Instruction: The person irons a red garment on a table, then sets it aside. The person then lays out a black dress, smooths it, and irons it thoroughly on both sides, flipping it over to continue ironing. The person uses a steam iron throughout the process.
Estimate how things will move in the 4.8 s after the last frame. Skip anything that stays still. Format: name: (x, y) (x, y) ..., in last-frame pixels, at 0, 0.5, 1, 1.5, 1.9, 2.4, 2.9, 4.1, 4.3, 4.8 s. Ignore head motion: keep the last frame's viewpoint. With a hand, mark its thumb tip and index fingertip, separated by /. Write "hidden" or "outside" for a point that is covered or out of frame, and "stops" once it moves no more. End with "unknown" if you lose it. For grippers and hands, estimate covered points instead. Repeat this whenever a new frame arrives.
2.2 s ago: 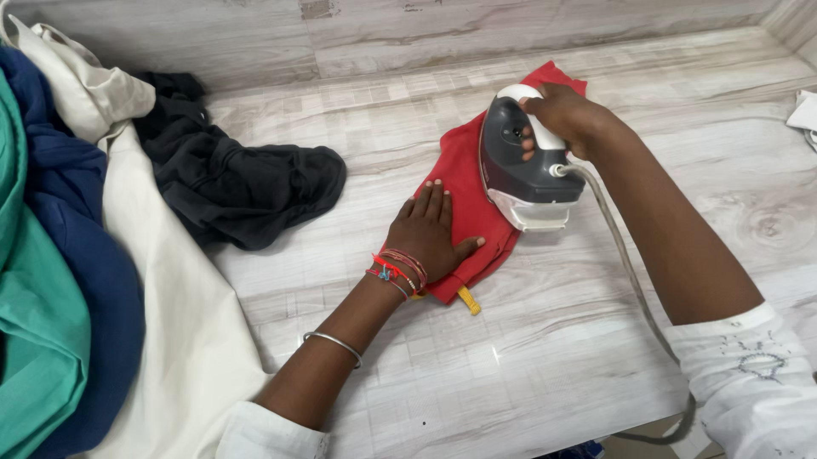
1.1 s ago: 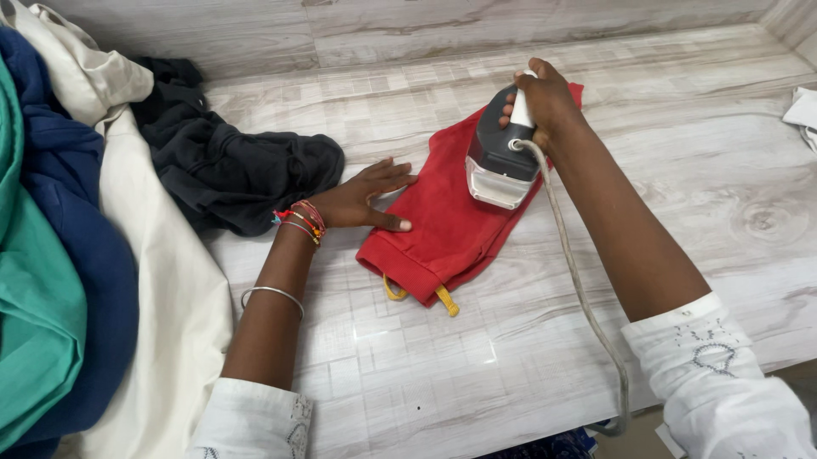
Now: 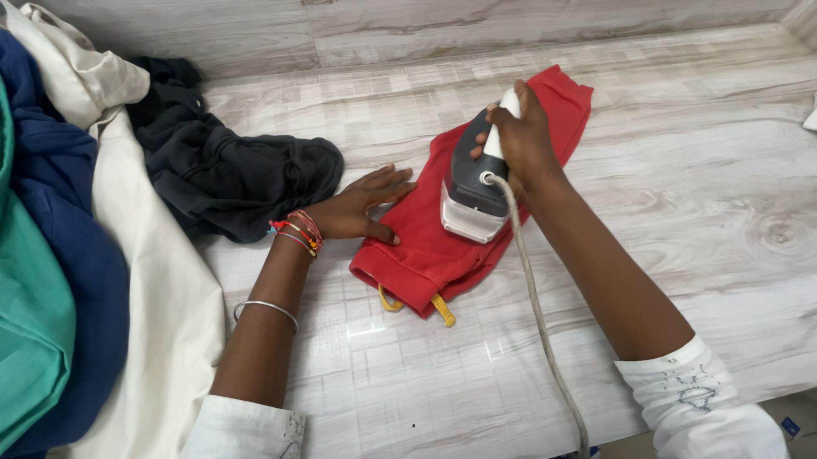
grey and white steam iron: (481, 172) (507, 130) (555, 97) (599, 110) (653, 168) (686, 196) stops
small red pants: (440, 210) (440, 210) (440, 210) (440, 210) (440, 210) (512, 224) (557, 219) outside stops
turquoise garment: (31, 319) (31, 319) (31, 319) (31, 319) (31, 319) (31, 319) (31, 319) (31, 319) (31, 319) outside
left hand: (399, 246)/(416, 185) (396, 246)/(413, 184) (391, 239)/(412, 180) (391, 236)/(414, 179) (393, 228)/(402, 178) (420, 235)/(409, 206) (481, 235)/(471, 219) (337, 185)/(330, 173) (349, 189)/(347, 176) outside
right hand: (493, 114)/(523, 82) (518, 71)/(545, 45) (557, 53)/(571, 22) (594, 78)/(595, 59) (648, 136)/(648, 108) (674, 173)/(710, 127) (520, 276)/(525, 201) outside (525, 153)/(518, 125) (385, 242)/(375, 216)

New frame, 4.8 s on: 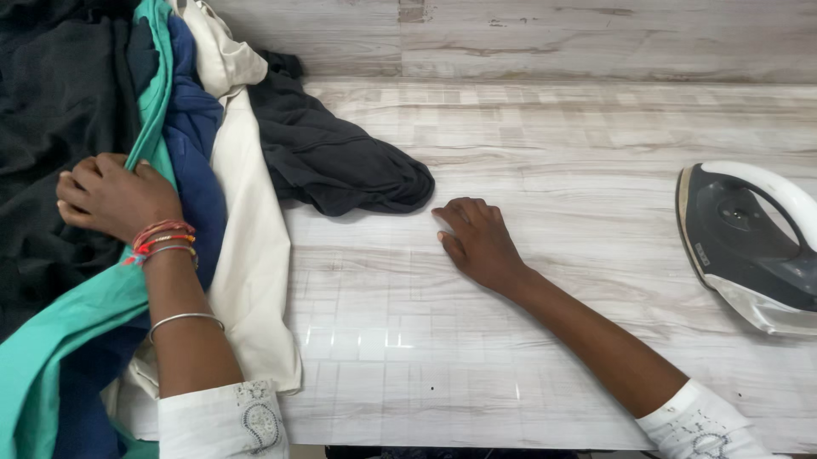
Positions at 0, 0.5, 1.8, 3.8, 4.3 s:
black sleeveless dress: (57, 128) (114, 163) (449, 212) (568, 54) (520, 243)
turquoise garment: (83, 312) (130, 327) (182, 255) stops
left hand: (139, 167)/(116, 163) (278, 131)/(277, 121) (406, 144)/(411, 138) (315, 121)/(333, 52) (449, 304)/(446, 283)
right hand: (441, 237)/(436, 213) (441, 233)/(436, 205) (596, 140)/(588, 130) unknown

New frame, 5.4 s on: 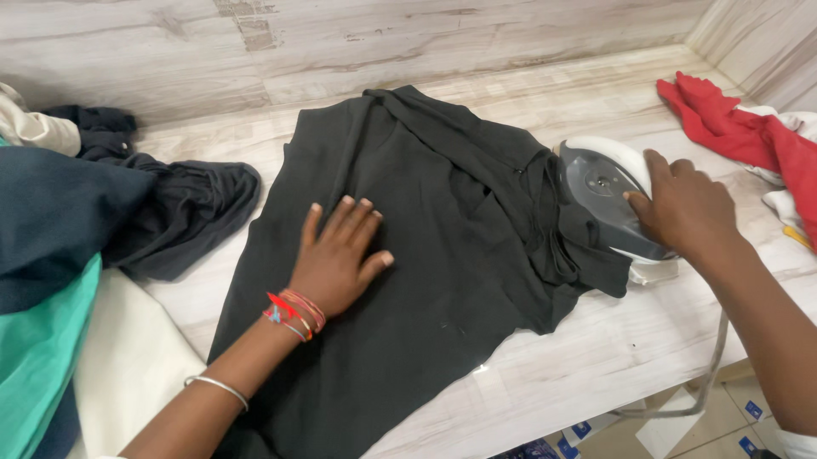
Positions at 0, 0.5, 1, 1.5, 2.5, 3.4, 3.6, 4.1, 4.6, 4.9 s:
grey and white steam iron: (615, 201) (675, 198) (690, 205) stops
black sleeveless dress: (402, 255) (386, 269) (387, 269) (422, 274) (437, 264) (389, 218) (394, 218) (412, 224) (427, 230) (437, 237)
left hand: (380, 254)/(366, 212) (329, 320)/(333, 272) (499, 445)/(515, 392) (563, 448)/(593, 424) (327, 146)/(336, 155) (305, 105)/(288, 68) (318, 163)/(301, 136) (343, 257)/(336, 209) (489, 392)/(471, 319) (439, 272)/(420, 226)
right hand: (633, 198)/(653, 157) (695, 185)/(718, 139) (544, 260)/(527, 253) (565, 153)/(558, 136) (568, 170)/(574, 168) (534, 124)/(542, 89) (515, 162)/(527, 135) (517, 202)/(530, 166) (576, 219)/(578, 181) (554, 236)/(552, 203)

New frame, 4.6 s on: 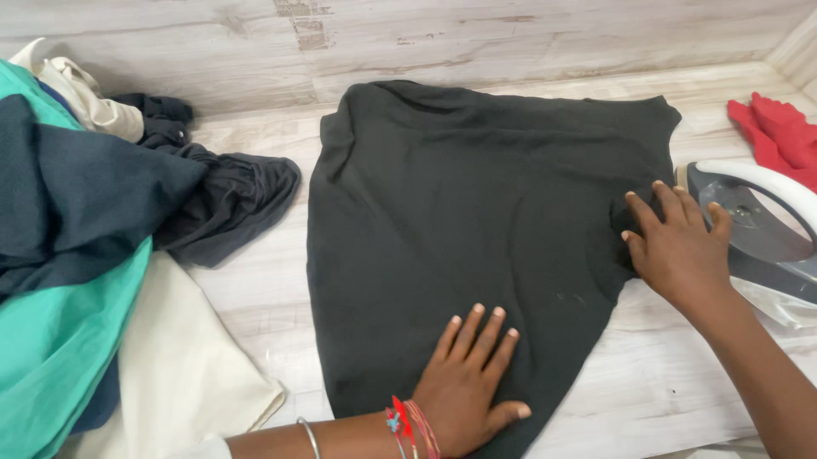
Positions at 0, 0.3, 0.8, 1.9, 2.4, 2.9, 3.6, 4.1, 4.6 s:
grey and white steam iron: (756, 236) (756, 236) (756, 236) (756, 236) (756, 236) (756, 236) (749, 262) (588, 325) (515, 327)
black sleeveless dress: (466, 236) (476, 245) (487, 265) (466, 237) (457, 222) (436, 256) stops
left hand: (526, 407)/(509, 330) (479, 279)/(461, 231) (390, 158)/(377, 138) (351, 167)/(333, 138) (317, 148)/(307, 120) (349, 182)/(336, 154) (416, 264)/(396, 223) (457, 391)/(457, 359) outside/(544, 437)
right hand: (624, 236)/(628, 197) (599, 252)/(598, 218) (551, 208)/(558, 177) (534, 163)/(551, 142) (519, 153)/(522, 124) (668, 203)/(706, 165) (773, 250)/(781, 196) (618, 311)/(601, 247) (544, 318)/(515, 259)

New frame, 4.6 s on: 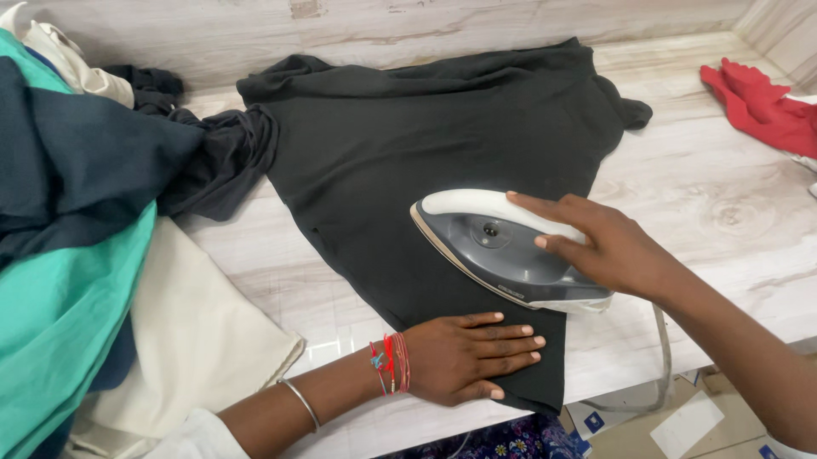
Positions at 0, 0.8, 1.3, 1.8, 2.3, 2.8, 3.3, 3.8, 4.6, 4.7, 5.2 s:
grey and white steam iron: (511, 249) (477, 195) (466, 191) (441, 200) (417, 194) (414, 186) (457, 183) (492, 168) (535, 157) (540, 152) (555, 144)
right hand: (537, 246)/(510, 193) (479, 175)/(462, 131) (470, 176)/(449, 130) (447, 194)/(425, 152) (416, 186)/(399, 151) (400, 166)/(404, 139) (445, 158)/(459, 127) (480, 144)/(493, 113) (534, 135)/(542, 106) (541, 129)/(555, 102) (557, 122)/(570, 94)

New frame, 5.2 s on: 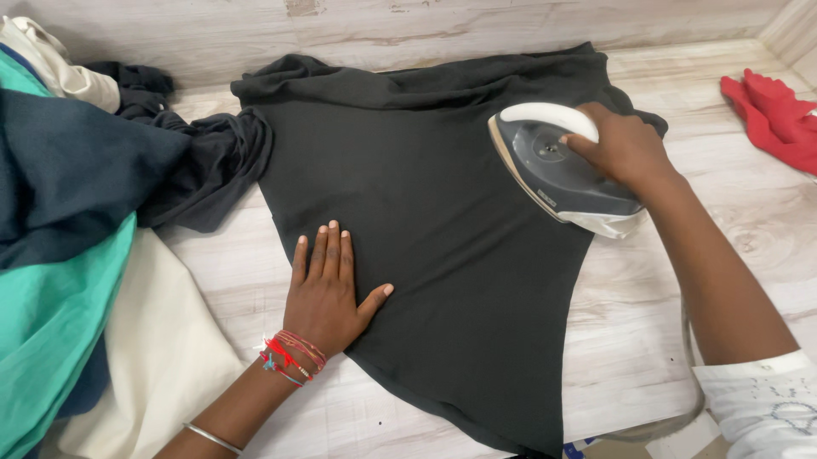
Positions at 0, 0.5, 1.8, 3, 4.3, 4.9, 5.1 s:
grey and white steam iron: (562, 167) (555, 171) (500, 203) (538, 186) (492, 207) (470, 235) (459, 226)
black sleeveless dress: (434, 214) (434, 214) (428, 250) (465, 252) (457, 288) stops
left hand: (390, 286)/(341, 232) (393, 281)/(353, 222) (500, 367)/(505, 301) (469, 310)/(443, 247) (310, 227)/(274, 195) (305, 245)/(307, 206) (304, 244)/(304, 206)
right hand: (565, 143)/(580, 114) (553, 153)/(562, 120) (501, 191)/(494, 144) (538, 173)/(546, 124) (484, 193)/(490, 149) (469, 226)/(457, 176) (446, 215)/(448, 171)

